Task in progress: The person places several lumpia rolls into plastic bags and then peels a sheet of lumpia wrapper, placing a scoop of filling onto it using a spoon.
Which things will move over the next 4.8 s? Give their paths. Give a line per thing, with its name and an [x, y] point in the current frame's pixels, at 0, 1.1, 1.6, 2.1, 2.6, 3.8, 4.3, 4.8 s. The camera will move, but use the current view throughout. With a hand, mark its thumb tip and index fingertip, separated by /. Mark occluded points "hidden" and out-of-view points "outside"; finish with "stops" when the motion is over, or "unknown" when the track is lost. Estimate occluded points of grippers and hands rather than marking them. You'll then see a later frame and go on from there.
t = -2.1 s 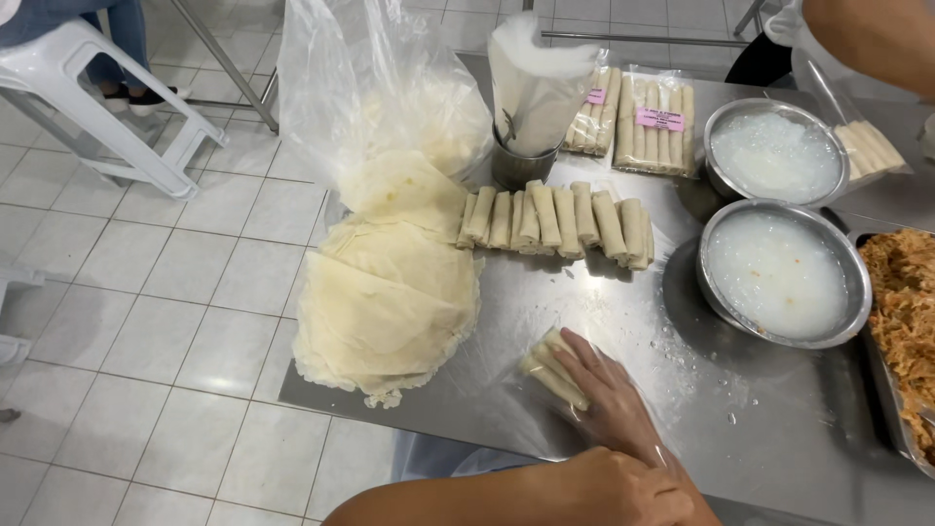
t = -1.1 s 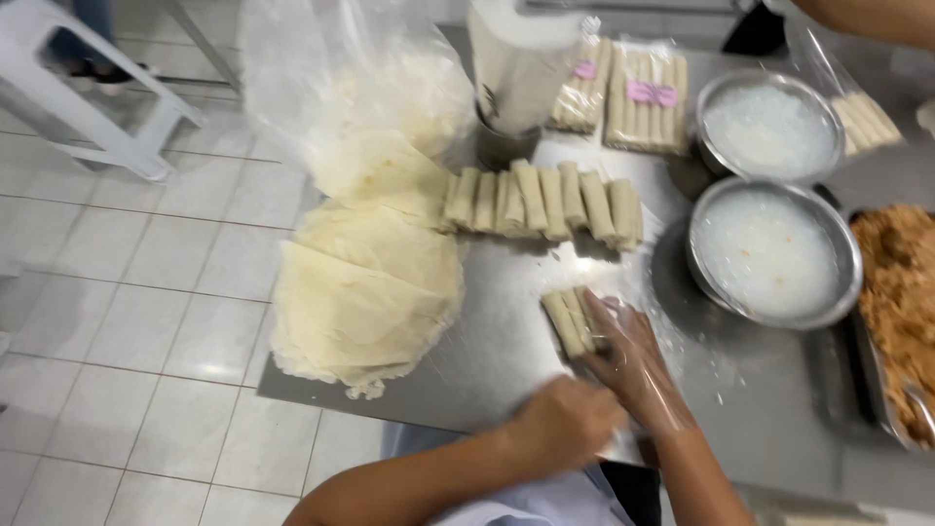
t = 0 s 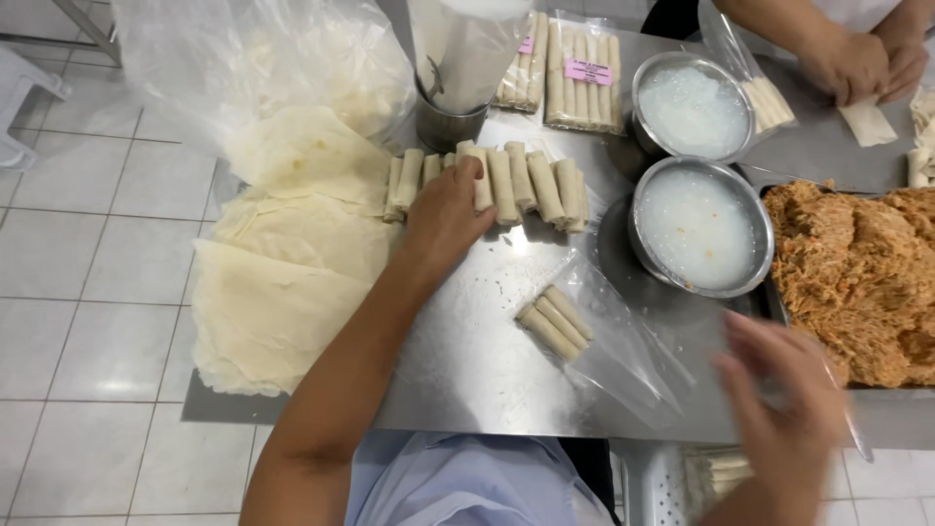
clear plastic bag: [599, 343] [599, 343] [599, 343] [599, 343] [599, 343] [572, 349] [512, 367] [521, 361]
bunch of three lumpia rolls: [555, 324] [555, 324] [555, 324] [555, 324] [555, 324] [528, 340] [471, 371] [481, 370]
bunch of three lumpia rolls: hidden [439, 369] [446, 371] [442, 365] [439, 363] [639, 390] [571, 394] [537, 363]
left hand: [493, 211]/[476, 177] [423, 382]/[412, 349] [428, 377]/[429, 354] [433, 397]/[418, 324] [434, 386]/[441, 335] [506, 342]/[531, 316] [446, 390]/[463, 335] [461, 390]/[477, 334]
right hand: [706, 349]/[726, 317] [471, 364]/[453, 347] [464, 336]/[455, 320] [470, 328]/[462, 315] [447, 389]/[445, 339] [639, 417]/[641, 374] [576, 427]/[575, 379] [525, 394]/[526, 355]

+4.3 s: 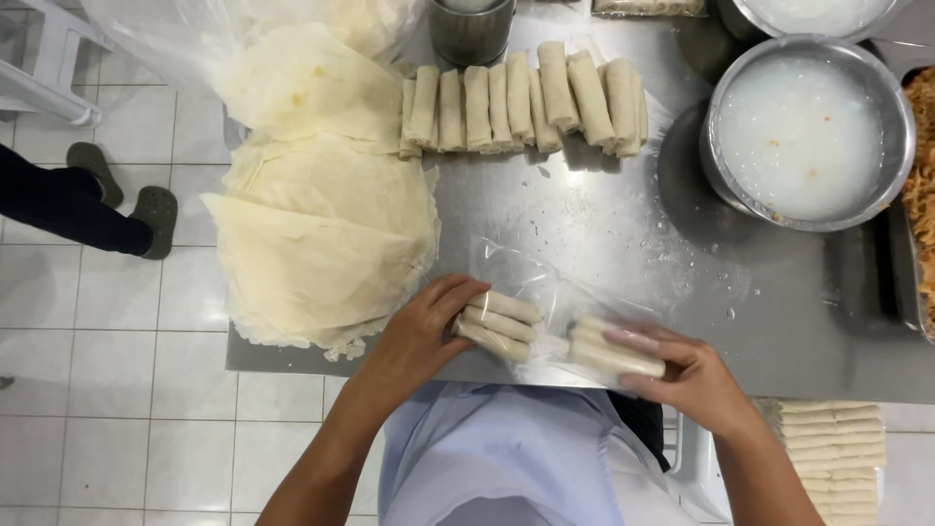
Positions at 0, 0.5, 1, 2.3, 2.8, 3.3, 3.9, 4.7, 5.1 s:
clear plastic bag: [544, 321] [554, 314] [578, 315] [536, 296] [571, 297] [581, 298] [561, 274] [607, 276] [594, 265]
bunch of three lumpia rolls: [498, 324] [510, 324] [523, 318] [496, 303] [528, 305] [527, 299] [521, 283] [589, 271] [538, 256]
bunch of three lumpia rolls: [614, 348] [573, 313] [573, 300] hidden [560, 264] [543, 260] [531, 237] [617, 268] [563, 213]
left hand: [472, 344]/[488, 286] [489, 344]/[504, 284] [493, 339]/[505, 293] [681, 345]/[670, 343] [528, 232]/[536, 196] [507, 213]/[516, 175] [487, 222]/[490, 180] [509, 251]/[533, 244] [538, 260]/[542, 186]
right hand: [618, 384]/[619, 332] [560, 348]/[560, 306] [586, 340]/[591, 287] unknown

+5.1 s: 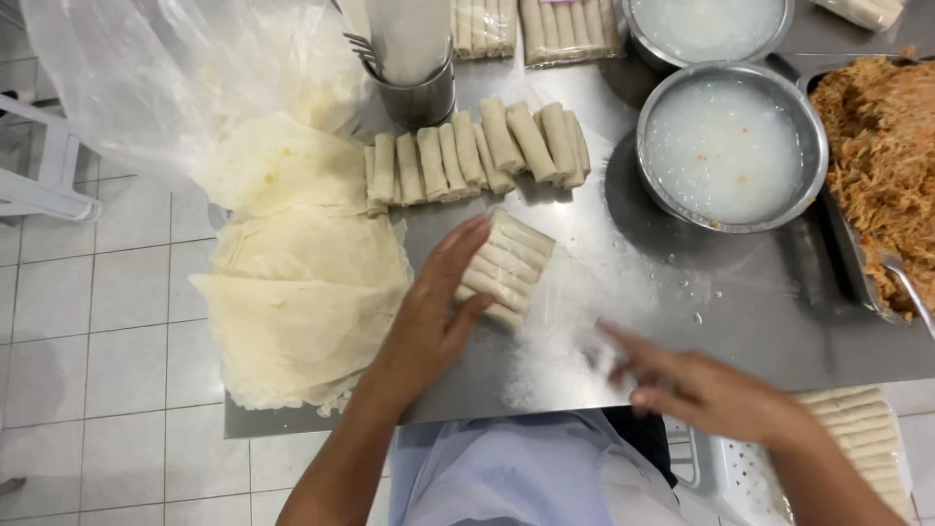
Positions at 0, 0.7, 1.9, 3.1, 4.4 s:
clear plastic bag: [538, 292] [540, 280] [607, 307] stops
bunch of three lumpia rolls: [494, 289] [496, 282] [568, 310] stops
bunch of three lumpia rolls: [516, 245] [524, 240] [589, 266] hidden [592, 260]
left hand: [491, 293]/[484, 227] [446, 283]/[448, 267] [494, 297]/[506, 259] [430, 348]/[424, 325] [433, 349]/[431, 320]
right hand: [632, 395]/[593, 335] [563, 319]/[541, 287] [658, 327]/[620, 303] [476, 177]/[484, 162] [459, 354]/[449, 326]

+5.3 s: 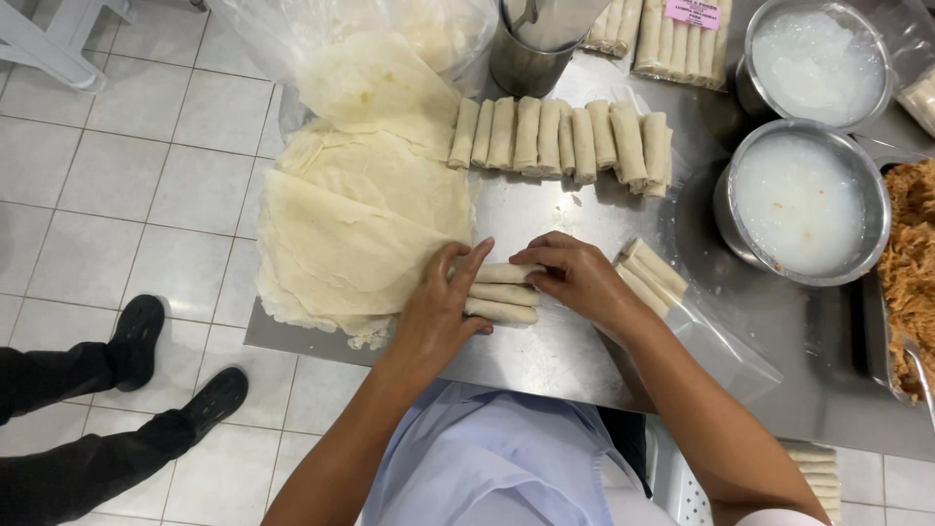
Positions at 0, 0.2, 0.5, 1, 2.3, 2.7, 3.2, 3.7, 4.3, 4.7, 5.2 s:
bunch of three lumpia rolls: [503, 294] [502, 294] [501, 298] [756, 428] [652, 364] [667, 366] stops
bunch of three lumpia rolls: hidden hidden hidden hidden hidden hidden [527, 126] [510, 297] [508, 291] [511, 295] [511, 280]
left hand: [488, 329]/[488, 238] [491, 325]/[503, 259] [498, 324]/[506, 279] [628, 384]/[645, 303] [574, 293]/[611, 239] [556, 177]/[522, 135] [512, 155]/[510, 113] [490, 326]/[491, 296] [495, 297]/[499, 275] [492, 300]/[496, 277] [492, 316]/[502, 230]
right hand: [531, 283]/[513, 263] [519, 299]/[511, 274] [511, 326]/[512, 274] [765, 462]/[773, 416] [729, 429]/[734, 380] [689, 271]/[686, 240] [534, 176]/[553, 154] [541, 292]/[525, 272] [518, 313]/[517, 282] [585, 169]/[583, 147] [538, 269]/[519, 249]

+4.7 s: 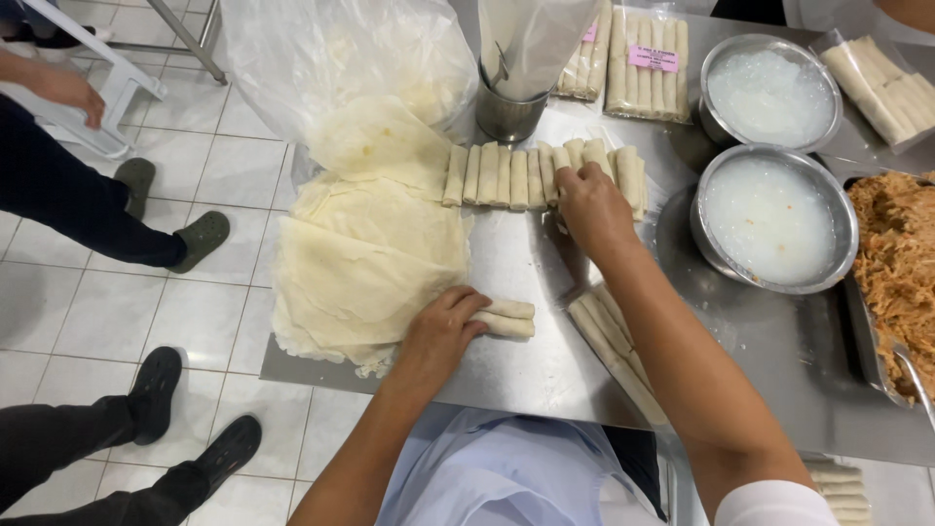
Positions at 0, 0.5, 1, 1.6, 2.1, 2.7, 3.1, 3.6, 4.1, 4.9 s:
clear plastic bag: [621, 351] [621, 351] [621, 351] [621, 351] [633, 343] [611, 344] [614, 344] [619, 342] [611, 342] [572, 331]
bunch of three lumpia rolls: [592, 319] [592, 319] [592, 319] [592, 319] [578, 334] [555, 348] [555, 348] [563, 349] [540, 335] [538, 348]
bunch of three lumpia rolls: [645, 290] [645, 290] [645, 290] [645, 290] [600, 299] [572, 306] [571, 305] [578, 305] [567, 298] hidden
bunch of three lumpia rolls: [640, 389] [640, 389] [640, 389] [640, 389] [643, 377] [617, 379] [620, 375] [626, 375] [626, 377] [616, 374]
bunch of three lumpia rolls: [504, 319] [501, 303] [498, 304] [835, 455] [722, 373] [659, 354] [640, 333] [649, 325] [642, 321] [626, 328]
left hand: [486, 324]/[489, 302] [486, 339]/[490, 258] [491, 327]/[498, 287] [556, 328]/[574, 272] [523, 341]/[548, 310] [602, 405]/[638, 400] [600, 407]/[639, 403] [569, 367]/[563, 285] [610, 424]/[624, 341] [591, 375]/[615, 338]
right hand: [565, 200]/[562, 181] [527, 293]/[508, 275] [509, 332]/[498, 277] [802, 490]/[856, 428] [699, 403]/[730, 351] [646, 388]/[666, 325] [689, 387]/[706, 331] [696, 364]/[697, 313] [701, 345]/[699, 303] unknown

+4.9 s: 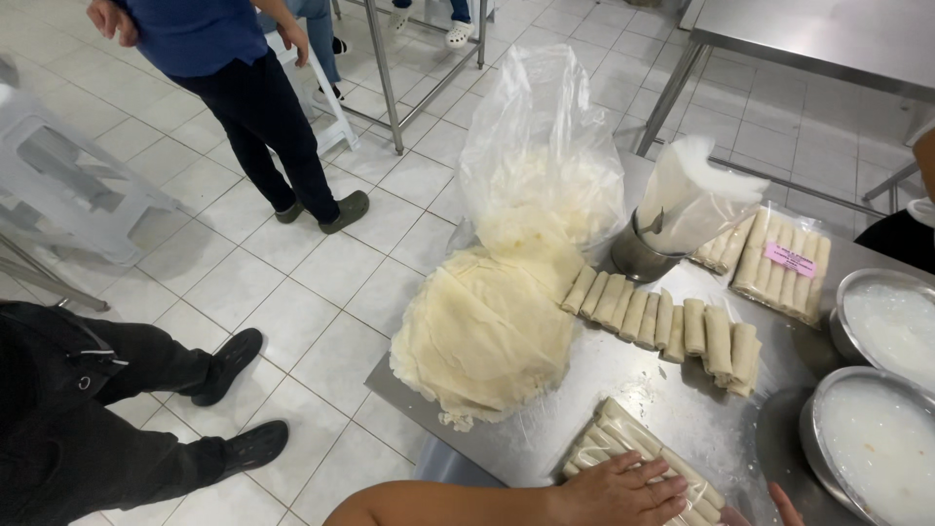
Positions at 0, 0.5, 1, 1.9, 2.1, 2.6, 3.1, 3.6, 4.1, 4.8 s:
clear plastic bag: [640, 470] [639, 502] [751, 456] [658, 440] [665, 450] [664, 451] [666, 452] [666, 452] [661, 449] outside
bunch of three lumpia rolls: [600, 471] [596, 480] [603, 459] [616, 416] [623, 421] [628, 421] [633, 424] [633, 424] [627, 424] hidden
bunch of three lumpia rolls: outside outside [665, 515] [659, 480] [666, 483] [667, 487] [668, 487] [668, 487] [663, 479] hidden
bunch of three lumpia rolls: [700, 491] [688, 492] [691, 481] [699, 458] [704, 459] [696, 464] [692, 463] [692, 463] [692, 462] hidden
left hand: outside/[682, 502] [669, 486]/[675, 459] [683, 459]/[699, 426] outside [612, 438]/[618, 389] [600, 389]/[610, 379] [590, 393]/[597, 373] [643, 479]/[649, 439] outside outside

